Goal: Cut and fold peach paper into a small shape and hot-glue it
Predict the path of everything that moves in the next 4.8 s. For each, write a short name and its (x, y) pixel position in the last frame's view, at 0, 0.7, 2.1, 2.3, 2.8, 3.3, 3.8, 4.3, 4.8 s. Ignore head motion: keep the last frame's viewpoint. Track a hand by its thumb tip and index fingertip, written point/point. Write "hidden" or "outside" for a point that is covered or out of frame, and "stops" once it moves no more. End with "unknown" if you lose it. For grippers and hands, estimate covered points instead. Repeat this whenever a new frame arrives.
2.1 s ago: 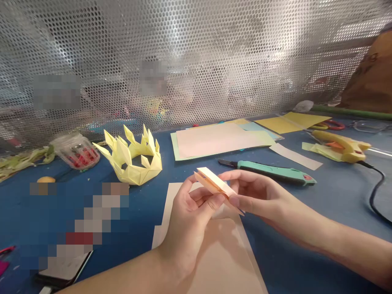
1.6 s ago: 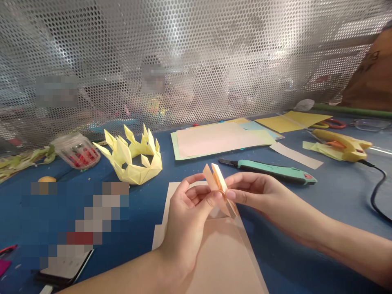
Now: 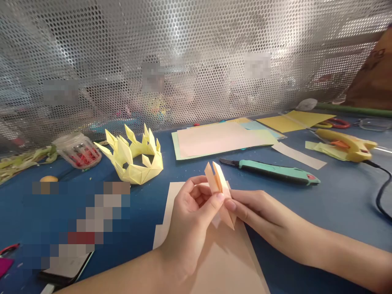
folded peach paper shape: (222, 194) (230, 199) (238, 203) (237, 201) (233, 195) (236, 200) (241, 200) (243, 205) (228, 197)
left hand: (224, 188)/(215, 183) (234, 191)/(219, 185) (241, 208)/(232, 193) (240, 203)/(230, 190) (241, 201)/(240, 196) (236, 193)/(241, 188) (234, 197)/(247, 186) (236, 199)/(249, 189) (227, 187)/(239, 208)
right hand: (221, 209)/(230, 226) (227, 203)/(247, 233) (241, 192)/(246, 189) (240, 187)/(242, 177) (239, 193)/(234, 206) (239, 190)/(240, 196) (245, 192)/(246, 195) (247, 197)/(245, 204) (241, 201)/(227, 205)

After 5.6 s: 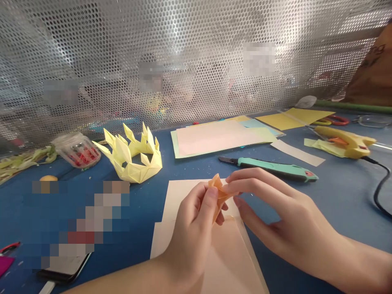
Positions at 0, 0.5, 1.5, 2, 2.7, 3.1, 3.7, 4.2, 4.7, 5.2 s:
folded peach paper shape: (219, 194) (220, 186) (217, 201) (218, 197) (218, 199) (218, 196) (223, 207) (224, 202) (219, 197) (213, 186)
left hand: (215, 179)/(227, 204) (220, 182)/(226, 203) (228, 200)/(218, 208) (225, 191)/(224, 203) (226, 197)/(222, 203) (225, 196)/(222, 206) (243, 210)/(226, 209) (243, 202)/(230, 216) (240, 198)/(215, 186) (225, 186)/(215, 182)
right hand: (240, 199)/(226, 197) (238, 198)/(222, 199) (249, 219)/(225, 225) (231, 199)/(233, 203) (228, 209)/(234, 211) (229, 204)/(230, 205) (229, 205)/(241, 203) (231, 199)/(232, 194) (229, 189)/(228, 193) (230, 190)/(221, 191)

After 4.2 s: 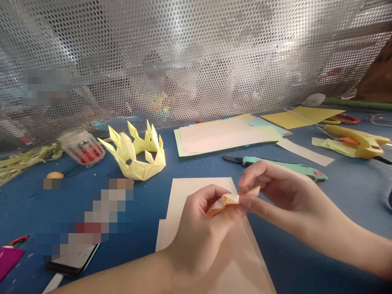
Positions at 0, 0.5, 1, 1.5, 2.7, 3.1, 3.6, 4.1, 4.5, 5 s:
folded peach paper shape: (232, 200) (227, 196) (220, 184) (222, 188) (232, 190) (234, 191) (239, 190) (235, 187) (237, 185) (235, 194)
left hand: (252, 201)/(238, 214) (248, 197)/(222, 185) (232, 184)/(222, 180) (229, 187)/(224, 185) (237, 188)/(226, 188) (242, 191)/(229, 192) (240, 189)/(239, 193) (237, 188)/(234, 186) (244, 196)/(237, 187) (236, 187)/(234, 198)
right hand: (239, 197)/(240, 193) (238, 188)/(236, 192) (239, 188)/(229, 189) (230, 194)/(230, 192) (232, 200)/(237, 213) (233, 197)/(235, 215) (234, 205)/(237, 217) (232, 204)/(230, 217) (233, 203)/(237, 215) (230, 216)/(243, 232)

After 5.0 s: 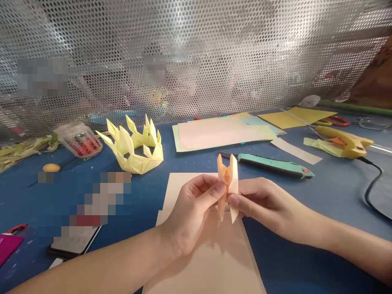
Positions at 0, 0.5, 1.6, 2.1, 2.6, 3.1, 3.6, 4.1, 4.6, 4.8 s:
folded peach paper shape: (228, 186) (224, 181) (231, 189) (229, 186) (229, 186) (221, 180) (227, 185) (227, 188) (231, 190) (232, 190)
yellow hot glue gun: (344, 140) (344, 140) (344, 140) (355, 140) (371, 127) (365, 90) (305, 151) (291, 162) (302, 166) (303, 165)
left hand: (229, 180)/(226, 190) (224, 172)/(224, 186) (239, 184)/(230, 199) (244, 190)/(222, 203) (238, 185)/(221, 199) (231, 179)/(222, 179) (234, 184)/(225, 182) (233, 185)/(224, 183) (238, 185)/(230, 190) (238, 186)/(229, 189)
right hand: (222, 206)/(233, 220) (228, 184)/(227, 192) (236, 184)/(244, 178) (328, 131)/(339, 125) (356, 122)/(359, 124) (330, 108)/(322, 105) (290, 166)/(283, 167) (273, 178)/(278, 165) (277, 170)/(285, 166) (275, 170)/(284, 165)

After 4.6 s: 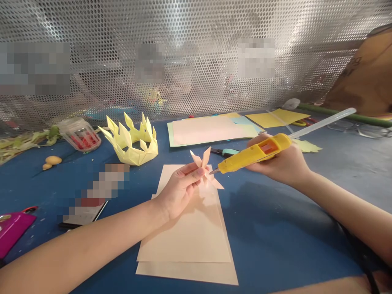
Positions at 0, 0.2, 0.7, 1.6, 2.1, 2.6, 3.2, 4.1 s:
yellow hot glue gun: (256, 154) (256, 153) (255, 155) (259, 165) (261, 162) (262, 162) (262, 169) (264, 171)

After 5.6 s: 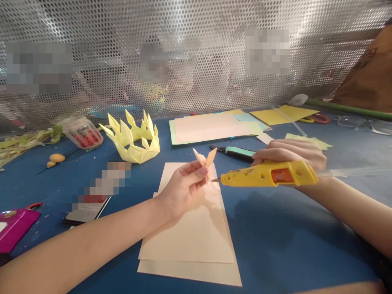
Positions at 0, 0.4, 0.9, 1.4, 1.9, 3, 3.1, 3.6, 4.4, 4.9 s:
folded peach paper shape: (206, 167) (204, 165) (203, 164) (202, 163) (202, 163) (209, 169) (211, 170) (212, 170) (211, 168) (214, 170)
left hand: (212, 167)/(207, 168) (210, 165)/(205, 166) (210, 162)/(204, 165) (208, 162)/(203, 165) (206, 161)/(202, 165) (215, 167)/(211, 166) (216, 168)/(211, 168) (215, 169)/(211, 170) (214, 166)/(210, 168) (217, 170)/(212, 170)
right hand: (266, 171)/(253, 163) (262, 170)/(253, 164) (264, 175)/(254, 164) (263, 172)/(254, 164) (262, 171)/(254, 164) (263, 169)/(255, 160) (263, 168)/(257, 159) (265, 166)/(257, 159) (269, 165)/(263, 158) (269, 166)/(260, 157)

